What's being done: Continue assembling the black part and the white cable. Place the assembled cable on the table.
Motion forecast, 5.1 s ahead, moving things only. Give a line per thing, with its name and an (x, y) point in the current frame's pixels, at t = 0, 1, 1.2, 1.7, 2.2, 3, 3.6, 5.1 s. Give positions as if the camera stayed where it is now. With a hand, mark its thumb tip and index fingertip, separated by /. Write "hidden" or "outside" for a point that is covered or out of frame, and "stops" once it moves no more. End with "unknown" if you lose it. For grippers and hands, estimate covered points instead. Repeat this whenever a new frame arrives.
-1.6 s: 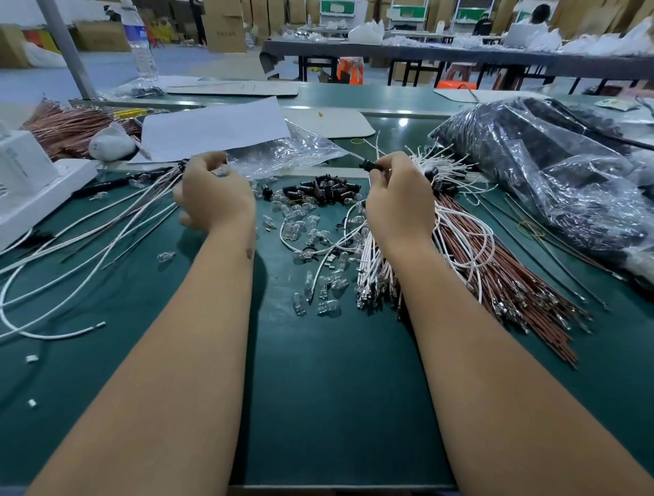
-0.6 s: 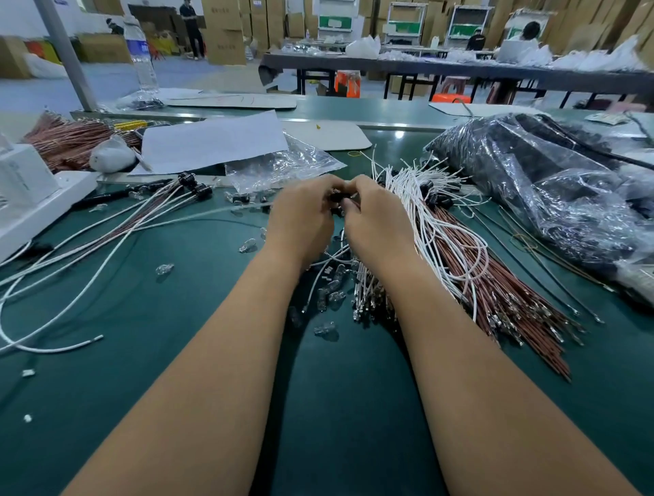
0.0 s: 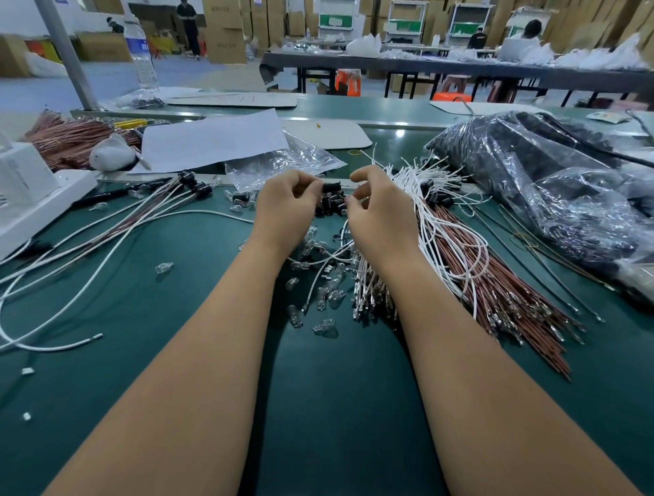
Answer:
black cylindrical socket: (331, 187) (332, 185) (327, 182) (342, 186) (343, 183) (337, 185) (353, 177) (363, 195)
white cable: (230, 216) (227, 215) (225, 214) (233, 218) (235, 219) (230, 223) (232, 225) (242, 226)
left hand: (317, 184)/(320, 189) (321, 185)/(325, 189) (316, 183)/(321, 188) (328, 190)/(331, 187) (329, 188)/(333, 185) (339, 187)/(337, 189) (345, 179)/(345, 178) (352, 195)/(353, 194)
right hand: (350, 194)/(349, 176) (352, 178)/(352, 181) (350, 184)/(347, 178) (363, 181)/(359, 181) (358, 181)/(356, 178) (341, 180)/(341, 177) (378, 150)/(367, 155) (489, 233)/(496, 234)

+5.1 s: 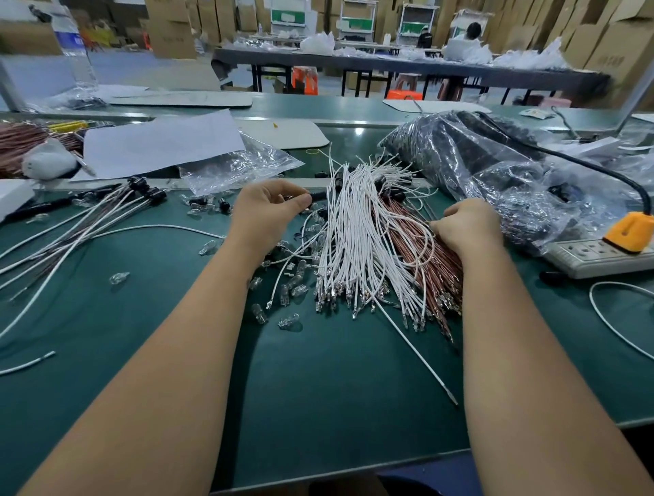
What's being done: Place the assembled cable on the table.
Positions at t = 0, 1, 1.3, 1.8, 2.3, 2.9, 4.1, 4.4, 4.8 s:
black cylindrical socket: (318, 195) (318, 198) (318, 198) (291, 178) (279, 183) (272, 175) (291, 184) (298, 184) (309, 175)
white cable: (199, 231) (201, 232) (202, 232) (189, 230) (183, 231) (181, 232) (176, 233) (180, 232) (135, 222)
brown wire: hidden (417, 186) (420, 187) (455, 100) (359, 193) (345, 184) (365, 173) (356, 173) (290, 177)
left hand: (307, 196)/(309, 195) (309, 197)/(309, 197) (310, 197)/(310, 198) (284, 178)/(284, 181) (268, 182)/(270, 186) (261, 173)/(260, 177) (281, 182)/(283, 186) (291, 196)/(292, 186) (217, 185)/(221, 185)
right hand: (435, 224)/(441, 225) (425, 184)/(414, 183) (433, 184)/(419, 185) (416, 81)/(398, 74) (376, 161)/(341, 153) (275, 191)/(270, 189) (315, 181)/(306, 179) (310, 188)/(297, 184) (314, 176)/(312, 176)

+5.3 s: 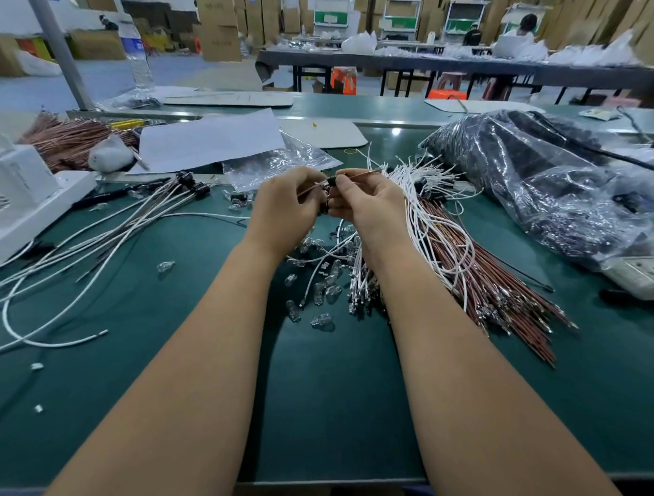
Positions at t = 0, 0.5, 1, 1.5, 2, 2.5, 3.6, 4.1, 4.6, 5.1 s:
black cylindrical socket: (333, 181) (330, 179) (337, 181) (332, 177) (331, 183) (302, 167) (323, 171) (332, 190) stops
white cable: (225, 216) (219, 218) (220, 225) (221, 227) (213, 227) (203, 232) (217, 212) stops
brown wire: (312, 187) (238, 220) (235, 225) (234, 226) (225, 229) (215, 231) hidden hidden hidden hidden
clear plastic insert: hidden hidden hidden hidden hidden (292, 244) (344, 186) (348, 186) (344, 191) (343, 193)
left hand: (315, 191)/(324, 178) (316, 184)/(321, 182) (327, 189)/(325, 196) (321, 185)/(321, 192) (323, 195)/(324, 195) (291, 181)/(298, 177) (315, 181)/(318, 181) (320, 194)/(323, 201) stops
right hand: (338, 182)/(336, 178) (351, 171)/(348, 178) (350, 178)/(349, 178) (349, 186)/(343, 180) (339, 182)/(342, 184) (286, 245)/(295, 239) (349, 183)/(347, 182) (352, 180)/(353, 184) (343, 182)/(347, 187) (345, 184)/(344, 189)

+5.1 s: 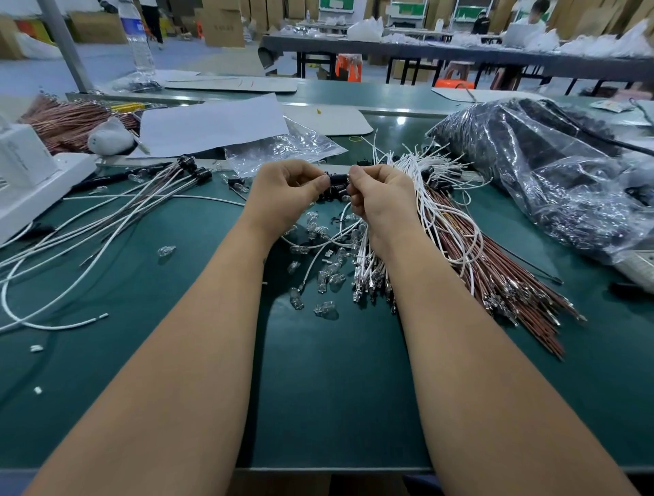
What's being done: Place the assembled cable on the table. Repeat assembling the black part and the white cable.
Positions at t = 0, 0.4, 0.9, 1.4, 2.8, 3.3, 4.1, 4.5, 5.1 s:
black cylindrical socket: (338, 180) (334, 180) (330, 169) (298, 160) (330, 180) (330, 180) (327, 183) (328, 183) (302, 155)
white cable: (221, 199) (219, 200) (214, 199) (200, 200) (212, 201) (210, 201) (209, 200) (211, 201) (198, 199)
clear plastic insert: (348, 179) (343, 179) (343, 170) (287, 230) hidden hidden hidden hidden hidden
clear plastic insert: hidden hidden hidden hidden (342, 179) (341, 180) (337, 183) (339, 183) (348, 167)
left hand: (328, 181)/(327, 183) (323, 180)/(321, 185) (318, 169)/(318, 177) (291, 161)/(294, 170) (320, 180)/(322, 185) (319, 180)/(320, 183) (317, 183)/(317, 189) (319, 185)/(320, 186) (295, 164)/(303, 158)
right hand: (350, 170)/(350, 175) (346, 175)/(345, 178) (353, 162)/(351, 166) (285, 226)/(284, 224) (344, 177)/(345, 176) (344, 179)/(344, 177) (341, 181)/(340, 177) (342, 181)/(342, 180) (354, 167)/(349, 166)

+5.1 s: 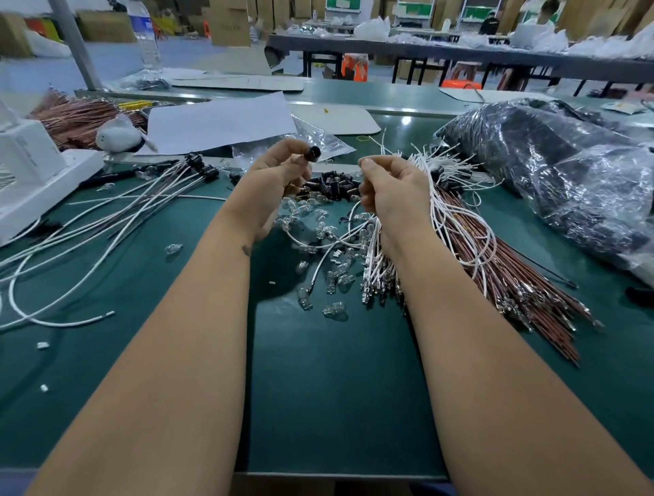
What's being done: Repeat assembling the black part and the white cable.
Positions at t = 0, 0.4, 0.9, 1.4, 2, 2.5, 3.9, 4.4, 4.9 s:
black cylindrical socket: (312, 154) (321, 157) (335, 175) (338, 176) (339, 182) (330, 167) (332, 178) stops
white cable: (206, 197) (211, 194) (221, 195) (223, 196) (218, 196) (214, 195) (219, 194) stops
clear plastic insert: (358, 167) (350, 166) (351, 170) (348, 174) (348, 181) (359, 169) hidden hidden hidden
left hand: (305, 164)/(313, 157) (314, 166)/(320, 163) (323, 172)/(327, 176) (330, 172)/(332, 178) (331, 181)/(326, 184) (322, 165)/(318, 172) (320, 174)/(321, 179) (322, 175)/(324, 181) (324, 177)/(325, 183)
right hand: (364, 167)/(359, 166) (353, 165)/(355, 165) (356, 167)/(355, 168) (352, 173)/(351, 172) (352, 181)/(349, 178) (366, 166)/(363, 163) (357, 173)/(353, 170) (352, 177)/(350, 171) (346, 184)/(348, 179)

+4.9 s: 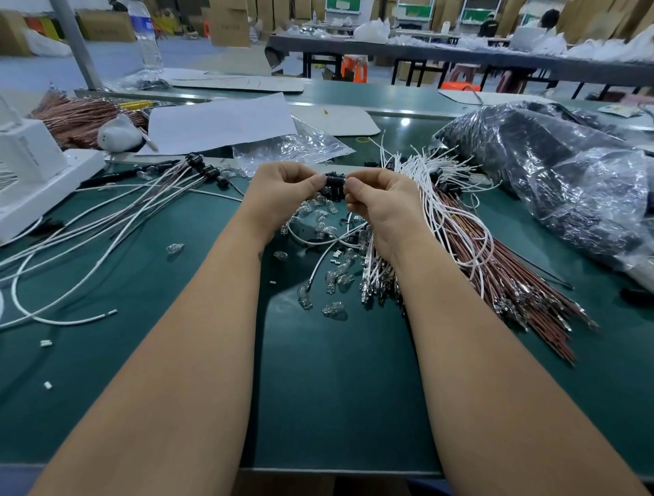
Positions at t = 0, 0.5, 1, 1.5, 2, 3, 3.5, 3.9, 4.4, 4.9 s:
black cylindrical socket: (335, 181) (340, 180) (338, 181) (330, 191) (336, 185) (347, 179) (365, 179) (401, 159) (193, 164) (192, 160)
white cable: (222, 195) (226, 197) (224, 196) (218, 193) (222, 197) (240, 209) (243, 209) (308, 167) (118, 205) (115, 210)
brown wire: (237, 189) (243, 191) (241, 188) hidden hidden (251, 212) (255, 211) (309, 168) (130, 197) (132, 198)
left hand: (324, 178)/(325, 184) (330, 177)/(329, 179) (328, 182)/(327, 181) (320, 185)/(320, 186) (327, 183)/(328, 183) (351, 187)/(353, 206) (361, 183)/(363, 199) (308, 169)/(317, 180) (191, 204)/(186, 196) (271, 173)/(284, 130)
right hand: (346, 185)/(348, 180) (353, 181)/(354, 178) (350, 184)/(351, 182) (342, 195)/(345, 191) (344, 190)/(348, 188) (350, 169)/(367, 182) (370, 165)/(380, 179) (417, 159)/(419, 159) (359, 173)/(355, 165) (375, 199)/(401, 206)

